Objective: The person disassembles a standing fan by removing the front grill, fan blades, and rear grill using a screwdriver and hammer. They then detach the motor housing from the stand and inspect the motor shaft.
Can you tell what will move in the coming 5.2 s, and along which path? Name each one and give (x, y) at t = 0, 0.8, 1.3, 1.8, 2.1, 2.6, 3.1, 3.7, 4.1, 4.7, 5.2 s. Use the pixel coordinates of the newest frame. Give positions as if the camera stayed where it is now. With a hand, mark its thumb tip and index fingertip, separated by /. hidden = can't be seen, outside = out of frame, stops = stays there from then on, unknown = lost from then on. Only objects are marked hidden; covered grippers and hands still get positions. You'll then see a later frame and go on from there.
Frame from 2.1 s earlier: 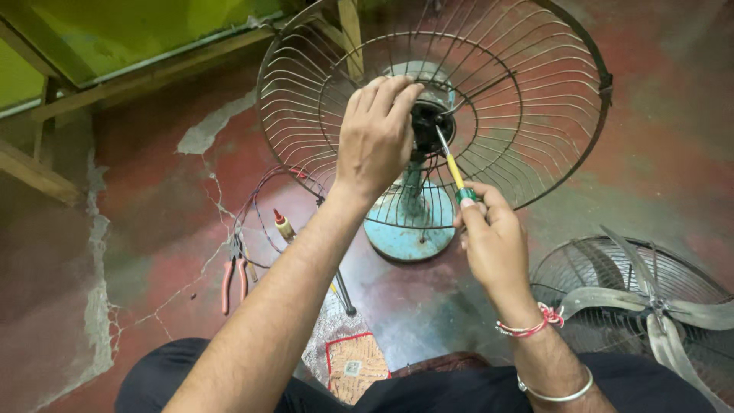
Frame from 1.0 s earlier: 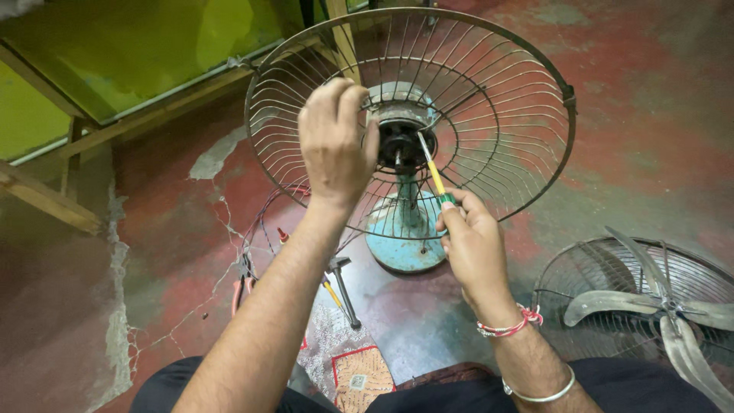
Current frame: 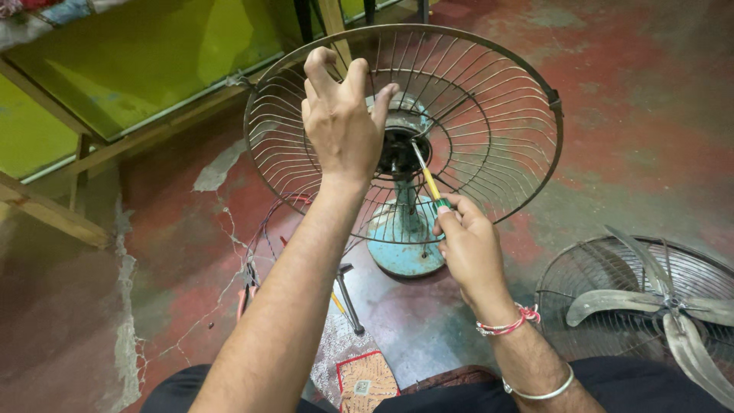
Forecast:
green and yellow screwdriver: (432, 187) (438, 188) (443, 184) stops
left hand: (393, 86)/(359, 67) (385, 111)/(370, 60) (383, 132)/(374, 69) (387, 146)/(382, 110) (382, 148)/(374, 114) (396, 164)/(398, 107) (395, 154)/(409, 95) (410, 158)/(402, 101) (407, 158)/(405, 99) (408, 161)/(407, 100) (399, 161)/(404, 101)
right hand: (441, 208)/(431, 201) (443, 205)/(435, 199) (450, 202)/(440, 197) (451, 202)/(441, 194) (450, 202)/(441, 193) (452, 201)/(441, 195) (454, 201)/(443, 194) (454, 200)/(444, 193) (453, 200)/(443, 193) (454, 200)/(443, 192) (450, 194)/(442, 180)

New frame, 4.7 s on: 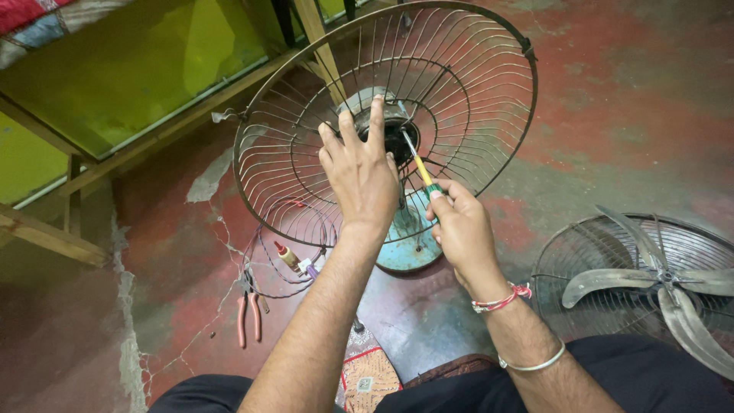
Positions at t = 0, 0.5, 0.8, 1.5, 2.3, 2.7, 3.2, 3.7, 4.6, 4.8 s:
green and yellow screwdriver: (424, 174) (426, 175) (426, 175) (432, 171) (427, 166) (423, 166) (428, 161) (423, 165) (434, 160) (436, 158)
left hand: (387, 158)/(377, 98) (378, 159)/(376, 99) (378, 162)/(375, 99) (388, 167)/(377, 99) (372, 168)/(373, 101) (372, 171)/(374, 103) (375, 173)/(371, 103) (375, 171)/(372, 102) stops
right hand: (435, 193)/(424, 187) (430, 188)/(423, 175) (429, 191)/(427, 176) (438, 190)/(437, 172) (432, 188)/(437, 173) (434, 172)/(424, 182) (432, 183)/(440, 179) (431, 178)/(417, 165) (445, 181)/(443, 172) (443, 180)/(446, 165)

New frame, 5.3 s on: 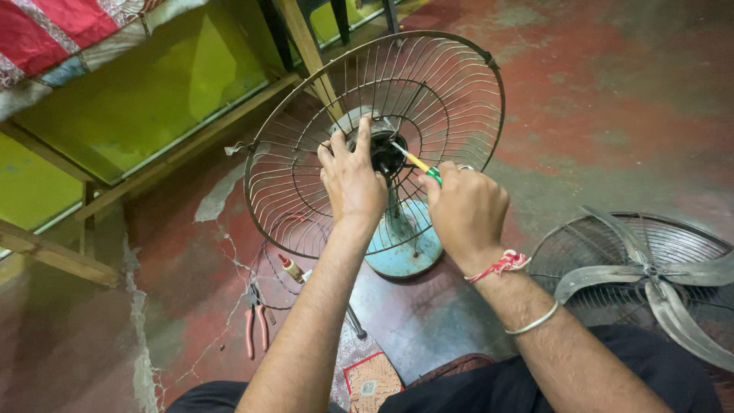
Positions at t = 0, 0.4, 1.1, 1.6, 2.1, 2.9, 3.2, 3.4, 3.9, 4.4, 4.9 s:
green and yellow screwdriver: (421, 165) (427, 165) (429, 165) (430, 164) (427, 162) (430, 163) (431, 154) stops
left hand: (371, 177)/(366, 114) (375, 177)/(367, 112) (373, 176)/(368, 111) (373, 176)/(368, 121) (365, 145)/(362, 137) (361, 132)/(374, 93) (358, 132)/(375, 102) (359, 133)/(371, 100) (357, 136)/(368, 106) (350, 140)/(374, 105) (360, 142)/(378, 120)
right hand: (422, 176)/(439, 177) (428, 175)/(449, 186) (432, 176)/(451, 182) (434, 172)/(452, 179) (435, 173)/(452, 181) (436, 174)/(449, 170) (439, 173)/(447, 152) (435, 172)/(455, 150) (435, 176)/(447, 162) (441, 174)/(454, 162) (445, 167)/(460, 165)

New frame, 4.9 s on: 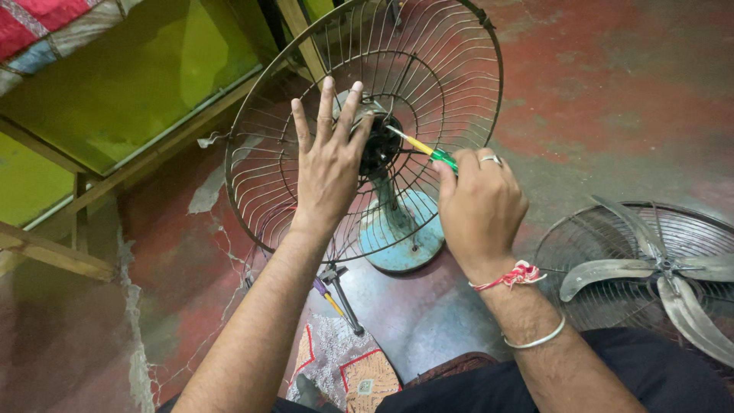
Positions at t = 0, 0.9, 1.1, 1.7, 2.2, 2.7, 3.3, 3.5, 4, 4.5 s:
left hand: (350, 138)/(368, 114) (350, 144)/(367, 116) (347, 145)/(366, 117) (345, 148)/(366, 120) (341, 150)/(363, 121) (356, 145)/(361, 120) (370, 141)/(376, 121) (375, 140)/(380, 120) (376, 137)/(383, 116) (376, 138)/(386, 116)

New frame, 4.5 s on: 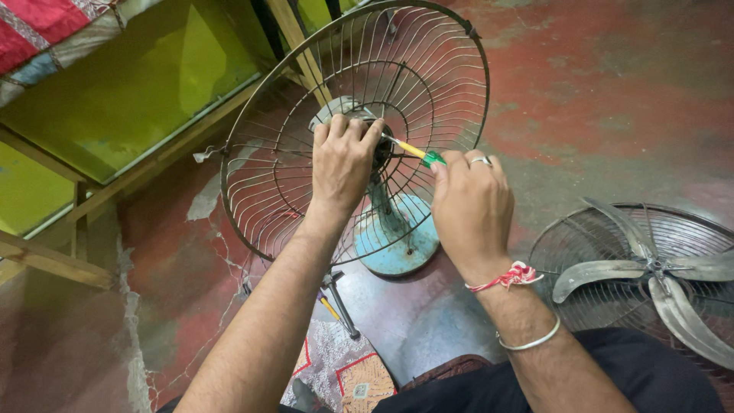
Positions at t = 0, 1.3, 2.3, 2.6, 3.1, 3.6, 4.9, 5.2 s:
green and yellow screwdriver: (417, 153) (418, 154) (424, 151) (427, 150) (415, 149) (329, 239) (400, 275) (392, 258)
left hand: (370, 139)/(379, 117) (376, 133)/(376, 133) (375, 137)/(375, 135) (382, 134)/(375, 128) (377, 182)/(374, 168) (305, 267)/(306, 255) (366, 300)/(367, 300) (355, 283)/(352, 281)
right hand: (435, 164)/(443, 155) (437, 173)/(438, 153) (443, 170)/(447, 152) (446, 169)/(452, 152) (440, 168)/(446, 152) (358, 234)/(359, 244) (411, 270)/(426, 265) (406, 254)/(420, 254)

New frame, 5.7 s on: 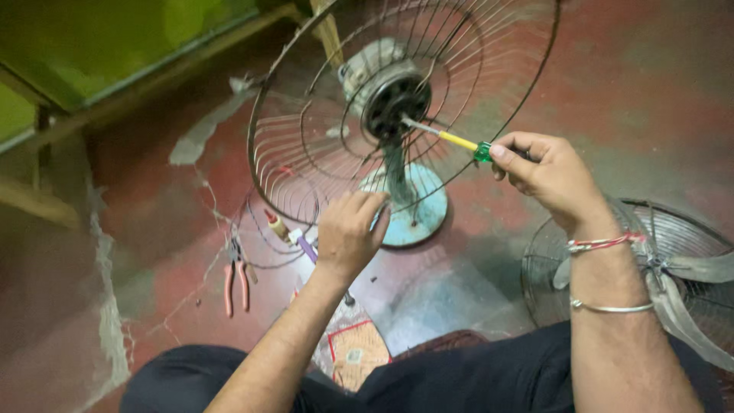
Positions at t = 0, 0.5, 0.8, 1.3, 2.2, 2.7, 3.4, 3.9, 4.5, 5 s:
left hand: (389, 207)/(385, 200) (422, 120)/(425, 68) (423, 126)/(422, 74) (421, 126)/(419, 61) (423, 129)/(423, 95) (425, 131)/(423, 96) (428, 127)/(430, 108) (427, 124)/(428, 122) stops
right hand: (492, 153)/(487, 159) (499, 154)/(502, 156) (492, 155)/(500, 154) (495, 154)/(499, 147) (492, 157)/(497, 149) (491, 156)/(498, 150) (475, 165)/(482, 166) (476, 165)/(481, 152) stops

